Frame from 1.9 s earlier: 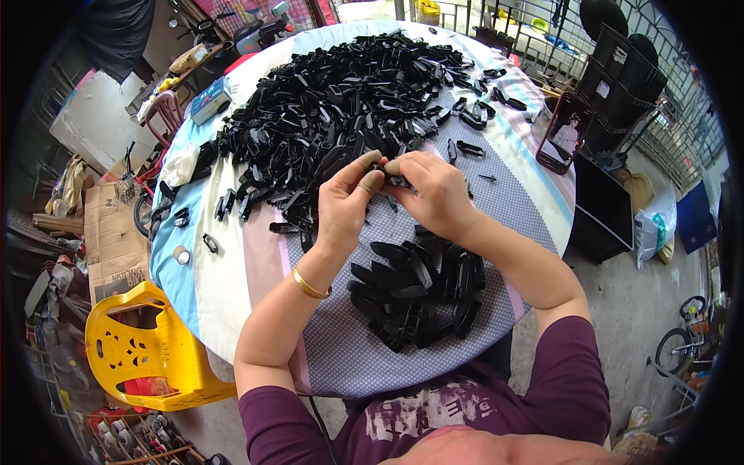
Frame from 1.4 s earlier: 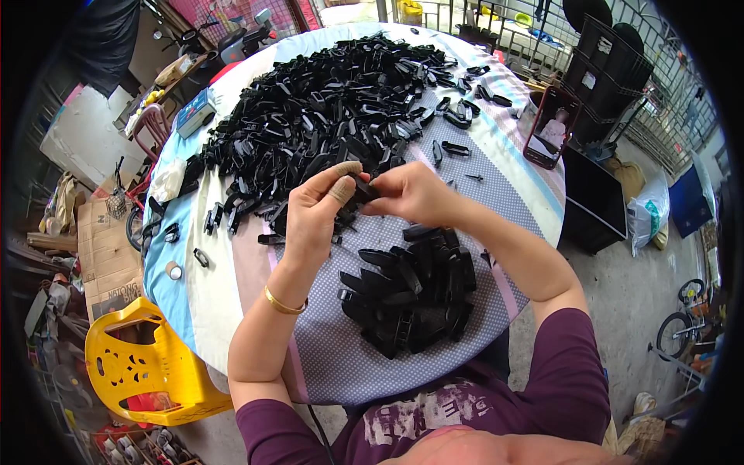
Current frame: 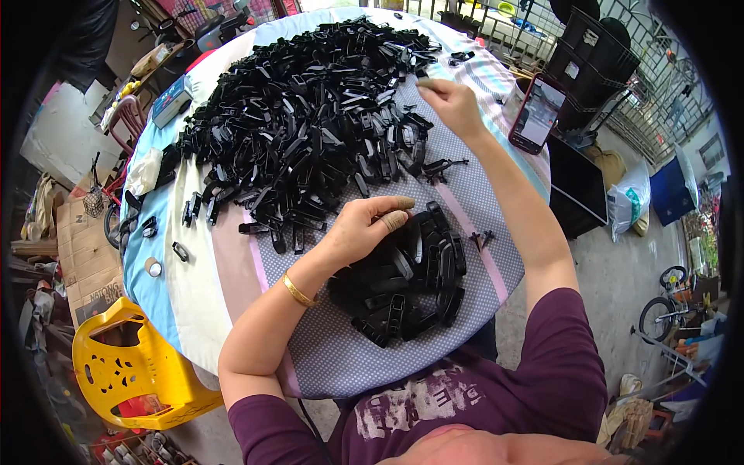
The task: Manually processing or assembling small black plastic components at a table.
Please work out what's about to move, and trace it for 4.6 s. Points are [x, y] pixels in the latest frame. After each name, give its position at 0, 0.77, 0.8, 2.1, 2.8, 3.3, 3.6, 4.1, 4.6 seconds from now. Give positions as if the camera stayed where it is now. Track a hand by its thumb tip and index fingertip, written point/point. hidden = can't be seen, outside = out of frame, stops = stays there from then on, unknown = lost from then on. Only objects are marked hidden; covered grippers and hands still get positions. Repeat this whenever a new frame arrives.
black plastic clip: hidden [349, 154] [346, 155] [368, 160] [368, 175] [368, 182] [389, 225] hidden hidden
black plastic clip lever: hidden hidden hidden hidden hidden hidden hidden [438, 119] [393, 119]
left hand: [401, 218]/[407, 202] [350, 164]/[351, 148] [346, 163]/[347, 146] [352, 175]/[350, 150] [359, 177]/[352, 148] [356, 182]/[357, 151] [403, 241]/[416, 207] [419, 141]/[409, 137] [362, 124]/[363, 114]
right hand: [420, 86]/[420, 78] [367, 162]/[365, 152] [359, 170]/[357, 160] [378, 170]/[377, 147] [371, 184]/[368, 165] [365, 200]/[372, 187] [438, 163]/[426, 144] [433, 130]/[432, 110] [403, 123]/[404, 113]

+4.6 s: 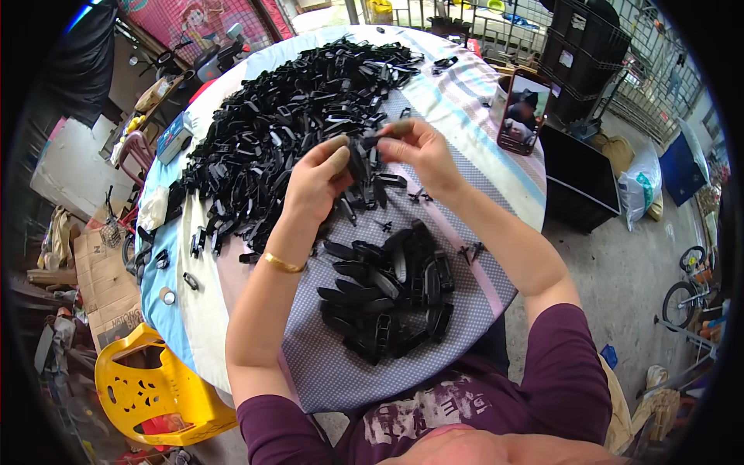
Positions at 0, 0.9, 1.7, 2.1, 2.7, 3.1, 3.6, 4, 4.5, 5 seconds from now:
black plastic clip lever: [372, 142] [363, 195] hidden hidden hidden hidden hidden hidden hidden hidden
black plastic clip: [356, 162] [352, 194] [374, 241] hidden hidden hidden hidden hidden hidden hidden
black plastic clip: hidden hidden hidden hidden [394, 179] [359, 181] [352, 189] [352, 190] [352, 196] [345, 199]
left hand: [344, 151]/[346, 140] [345, 196]/[337, 171] [385, 254]/[395, 207] [379, 215]/[378, 202] [373, 172]/[358, 166] [340, 190]/[333, 170] [344, 200]/[342, 181] [345, 202]/[340, 178] [337, 196]/[340, 178] [339, 197]/[339, 174]
right hand: [383, 145]/[383, 134] [359, 204]/[358, 180] [392, 165]/[377, 148] [392, 169]/[386, 155] [399, 190]/[391, 178] [362, 196]/[355, 173] [362, 205]/[354, 183] [362, 204]/[356, 183] [355, 213]/[356, 185] [364, 195]/[361, 191]

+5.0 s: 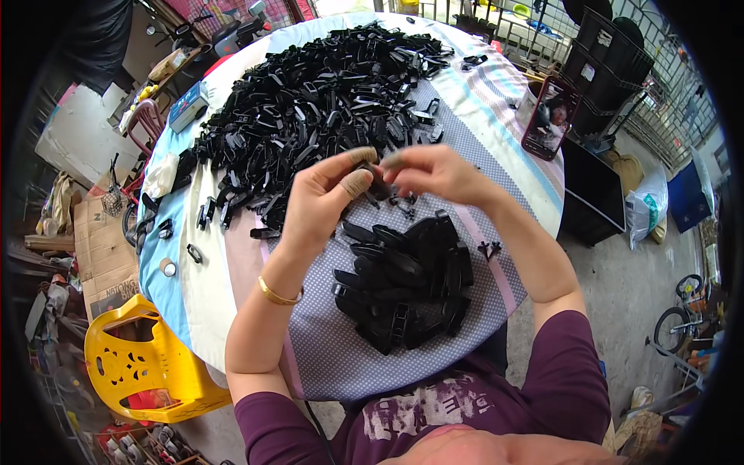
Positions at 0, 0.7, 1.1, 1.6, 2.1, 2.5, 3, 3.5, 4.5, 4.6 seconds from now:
black plastic clip: hidden [387, 179] [370, 172] [384, 173] [382, 183] [368, 200] hidden hidden hidden hidden
left hand: [369, 178]/[369, 155] [385, 184]/[377, 180] [368, 178]/[361, 152] [375, 182]/[370, 161] [372, 177]/[378, 162] [397, 199]/[393, 166] [396, 193]/[393, 170] [342, 157]/[353, 149] [369, 177]/[368, 158] [370, 176]/[368, 157]
right hand: [393, 179]/[388, 175] [393, 192]/[397, 179] [388, 177]/[389, 154] [392, 188]/[390, 170] [375, 208]/[381, 200] [423, 157]/[404, 140] [423, 142]/[425, 118] [402, 179]/[402, 154] [385, 186]/[378, 164] [386, 187]/[378, 164]

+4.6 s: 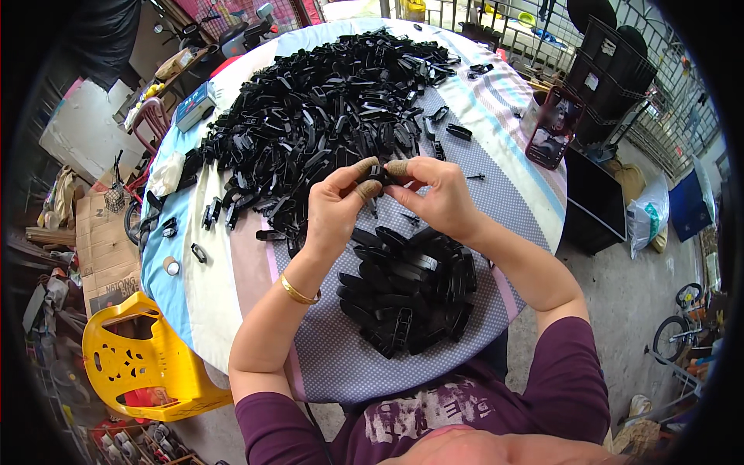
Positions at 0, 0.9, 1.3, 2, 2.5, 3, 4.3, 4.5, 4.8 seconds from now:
black plastic clip: [377, 173] [393, 212] hidden hidden hidden hidden hidden hidden hidden
black plastic clip: hidden hidden hidden [387, 152] [378, 173] [375, 172] hidden hidden hidden
black plastic clip lever: hidden hidden hidden hidden hidden hidden [398, 178] [399, 157] [402, 151]
left hand: [377, 182]/[375, 163] [411, 226]/[416, 191] [436, 260]/[442, 231] [378, 183]/[385, 164] [374, 183]/[362, 157] [372, 180]/[364, 151] [354, 215]/[362, 198] [350, 199]/[360, 182] [347, 175]/[353, 165]
right hand: [392, 193]/[385, 170] [431, 147]/[426, 134] [444, 126]/[437, 113] [381, 164]/[388, 147] [386, 188]/[383, 166] [384, 193]/[387, 177] [402, 185]/[403, 171] [395, 172]/[402, 153] [392, 167]/[391, 139]

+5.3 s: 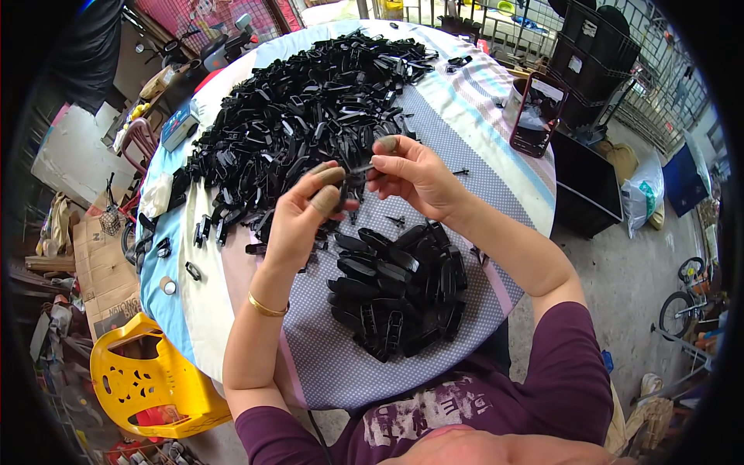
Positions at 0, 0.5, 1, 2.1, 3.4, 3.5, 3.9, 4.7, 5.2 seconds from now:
black plastic clip lever: [363, 170] [357, 184] [357, 191] hidden hidden hidden hidden hidden hidden
black plastic clip: [343, 192] [345, 189] [348, 190] [351, 207] hidden hidden hidden hidden hidden
black plastic clip: hidden hidden hidden hidden [346, 197] [347, 199] [347, 199] [351, 217] hidden
left hand: [333, 196]/[332, 167] [343, 202]/[343, 179] [342, 199]/[341, 174] [357, 217]/[357, 191] [333, 198]/[342, 185] [334, 197]/[342, 182] [332, 197]/[336, 174] [365, 225]/[345, 179] [323, 225]/[333, 217]
right hand: [377, 157]/[370, 151] [364, 182]/[355, 179] [362, 187]/[352, 184] [373, 213]/[349, 195] [362, 200]/[353, 194] [361, 199]/[355, 192] [354, 210]/[357, 194] [361, 183]/[352, 171] [383, 169]/[375, 164]

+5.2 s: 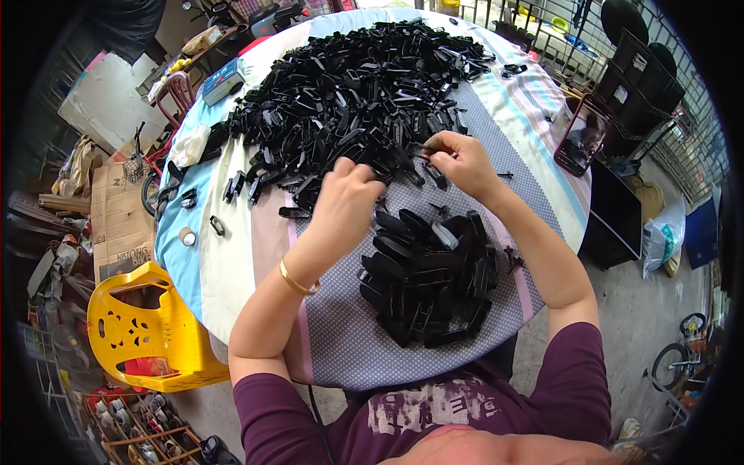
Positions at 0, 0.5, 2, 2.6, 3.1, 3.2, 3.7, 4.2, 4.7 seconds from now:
black plastic clip: [420, 151] [409, 164] [398, 188] hidden hidden hidden hidden hidden hidden
black plastic clip: hidden hidden hidden hidden [369, 172] [374, 177] [389, 182] [389, 179] [395, 186]
black plastic clip lever: hidden hidden hidden hidden [428, 166] [404, 165] [402, 184] [402, 182] [405, 190]
left hand: [368, 200]/[379, 193] [365, 177]/[372, 162] [386, 187]/[391, 157] [394, 180]/[394, 163] [382, 181]/[372, 161] [383, 184]/[375, 161] [395, 193]/[391, 171] [392, 197]/[389, 165] [388, 184]/[391, 158]
right hand: [435, 157]/[427, 151] [419, 173]/[407, 166] [398, 214]/[395, 194] [419, 171]/[414, 154] [429, 175]/[433, 162] [410, 179]/[406, 158] [405, 194]/[398, 174] [406, 195]/[403, 173] [400, 202]/[406, 183]

